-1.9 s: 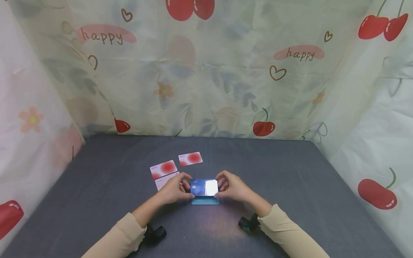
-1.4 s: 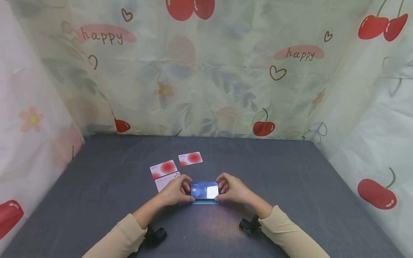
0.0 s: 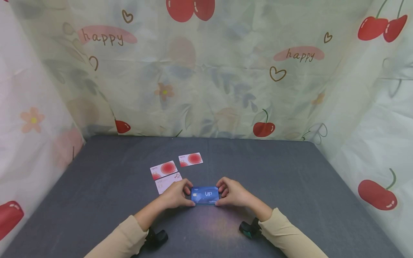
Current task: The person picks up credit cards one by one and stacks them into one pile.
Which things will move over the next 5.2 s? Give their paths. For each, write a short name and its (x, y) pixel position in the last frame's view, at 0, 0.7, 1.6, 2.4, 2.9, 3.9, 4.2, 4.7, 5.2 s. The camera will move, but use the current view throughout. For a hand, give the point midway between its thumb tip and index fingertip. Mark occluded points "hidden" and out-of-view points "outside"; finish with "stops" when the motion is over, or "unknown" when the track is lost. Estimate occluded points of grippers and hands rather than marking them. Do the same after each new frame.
left hand: (194, 193) (194, 194) (195, 194) (195, 195) (193, 192) (181, 171) (179, 166) (181, 161) (182, 159)
right hand: (216, 192) (216, 193) (216, 194) (216, 194) (217, 193) (213, 170) (210, 164) (203, 160) (200, 157)

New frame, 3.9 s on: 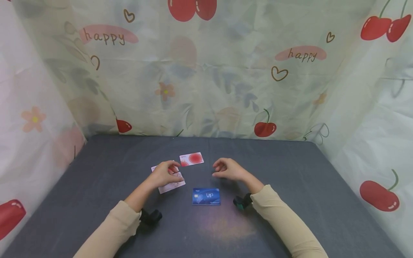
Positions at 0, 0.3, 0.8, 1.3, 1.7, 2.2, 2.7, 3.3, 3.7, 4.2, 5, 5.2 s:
white card with red circles: (192, 159) (192, 159) (192, 159) (191, 159) (191, 159) (191, 159) (192, 159) (192, 158) (193, 159) (195, 161) (199, 163) (200, 165)
left hand: (182, 171) (180, 166) (182, 161) (183, 159) (183, 159) (184, 159) (184, 158) (184, 158) (184, 158) (186, 160) (189, 163) (190, 164)
right hand: (214, 170) (211, 164) (204, 160) (201, 157) (201, 157) (201, 157) (201, 157) (201, 156) (203, 157) (206, 158) (210, 161) (211, 163)

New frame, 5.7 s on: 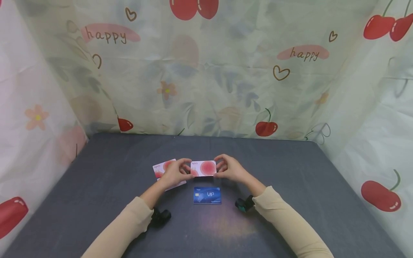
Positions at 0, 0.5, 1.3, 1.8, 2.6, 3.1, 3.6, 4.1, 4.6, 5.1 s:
white card with red circles: (203, 168) (206, 176) (207, 189) (207, 193) stops
left hand: (193, 167) (195, 175) (197, 187) (197, 190) (197, 193) (197, 193) (195, 191) (186, 184) (173, 179) (162, 182)
right hand: (214, 167) (217, 175) (218, 187) (219, 190) (219, 193) (219, 193) (219, 191) (209, 180) (196, 174) (184, 174)

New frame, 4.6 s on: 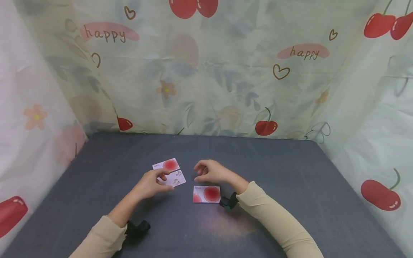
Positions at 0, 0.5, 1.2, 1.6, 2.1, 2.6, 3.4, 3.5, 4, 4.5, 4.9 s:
pale pink floral card: (172, 180) (172, 180) (170, 180) (170, 180) (170, 179) (176, 174) (188, 172) (190, 172) (196, 173) (202, 176) (206, 180)
left hand: (173, 179) (162, 181) (161, 182) (162, 183) (162, 180) (167, 173) (178, 170) (179, 170) (186, 172) (191, 175) (194, 178)
right hand: (196, 174) (184, 174) (183, 175) (183, 175) (183, 174) (188, 171) (200, 170) (202, 170) (209, 171) (214, 174) (218, 178)

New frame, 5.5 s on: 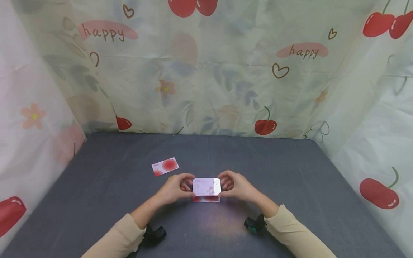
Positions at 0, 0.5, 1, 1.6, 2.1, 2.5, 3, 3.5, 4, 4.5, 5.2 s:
pale pink floral card: (206, 186) (206, 189) (206, 191) (207, 193) stops
left hand: (196, 184) (196, 187) (196, 189) (196, 190) (196, 191) (196, 191) (196, 191) (195, 190) (188, 184) (176, 176) (161, 169)
right hand: (218, 184) (218, 187) (217, 189) (217, 191) (217, 191) (217, 191) (217, 192) (218, 190) (214, 180) (202, 171) (187, 164)

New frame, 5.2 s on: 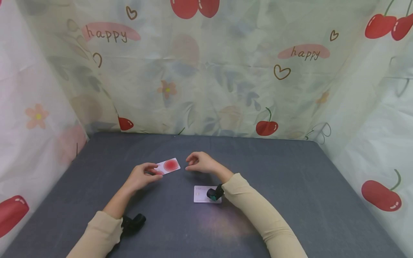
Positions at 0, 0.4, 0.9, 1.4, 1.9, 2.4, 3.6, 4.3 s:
white card with red circles: (166, 167) (166, 167) (166, 167) (166, 167) (166, 167) (168, 165) (177, 165) (186, 168)
left hand: (162, 169) (158, 169) (159, 169) (158, 169) (158, 169) (160, 166) (168, 164) (175, 167)
right hand: (188, 164) (181, 163) (178, 162) (177, 163) (177, 163) (180, 161) (190, 162) (198, 165)

